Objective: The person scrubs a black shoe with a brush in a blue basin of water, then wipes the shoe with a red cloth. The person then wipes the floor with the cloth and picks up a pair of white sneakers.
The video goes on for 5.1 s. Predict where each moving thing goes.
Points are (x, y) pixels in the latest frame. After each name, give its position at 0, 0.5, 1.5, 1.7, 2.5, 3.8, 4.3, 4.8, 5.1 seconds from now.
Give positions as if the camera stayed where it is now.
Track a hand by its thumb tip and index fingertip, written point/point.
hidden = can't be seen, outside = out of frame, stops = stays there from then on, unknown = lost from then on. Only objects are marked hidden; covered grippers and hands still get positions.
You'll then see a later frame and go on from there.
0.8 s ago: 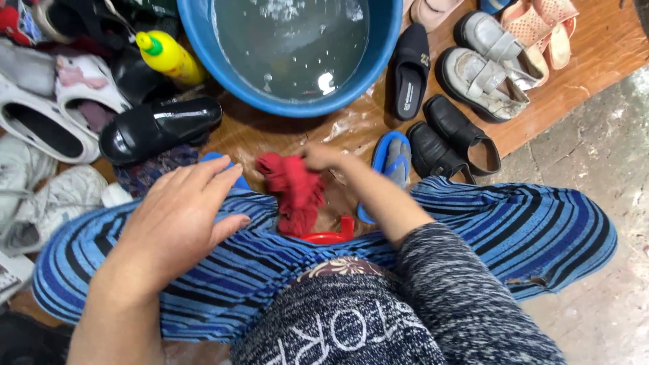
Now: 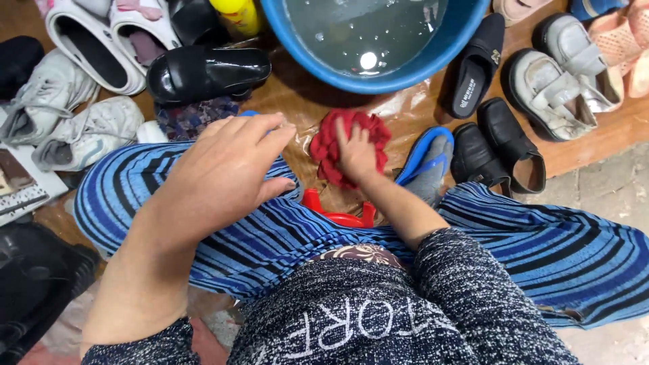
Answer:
red cloth: (348, 148) (377, 129) (148, 147) outside (197, 314) (223, 319) stops
grey-green cloth: hidden hidden (73, 280) (73, 280) (73, 280) (80, 357) (169, 332) outside outside
left hand: (283, 186)/(290, 130) (281, 196)/(283, 132) (229, 185)/(34, 52) outside (209, 277)/(211, 267) outside (237, 347)/(234, 351) outside/(206, 317) outside
right hand: (340, 159)/(339, 118) (393, 122)/(392, 92) (266, 129)/(241, 57) (187, 233)/(99, 123) (325, 276)/(257, 213) (271, 348)/(184, 299) (180, 344)/(151, 318) outside outside/(122, 364)

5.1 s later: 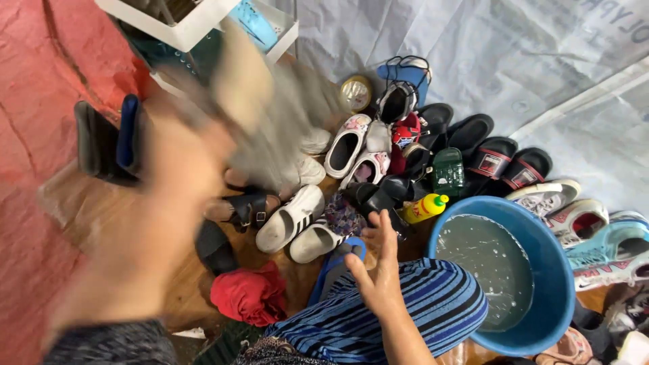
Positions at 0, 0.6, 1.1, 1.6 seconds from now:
left hand: (200, 127)/(189, 126) (194, 277)/(205, 265) (269, 252)/(286, 245) (374, 252)/(411, 221)
right hand: (346, 259)/(379, 215) (324, 291)/(323, 259) (330, 290)/(325, 274) outside

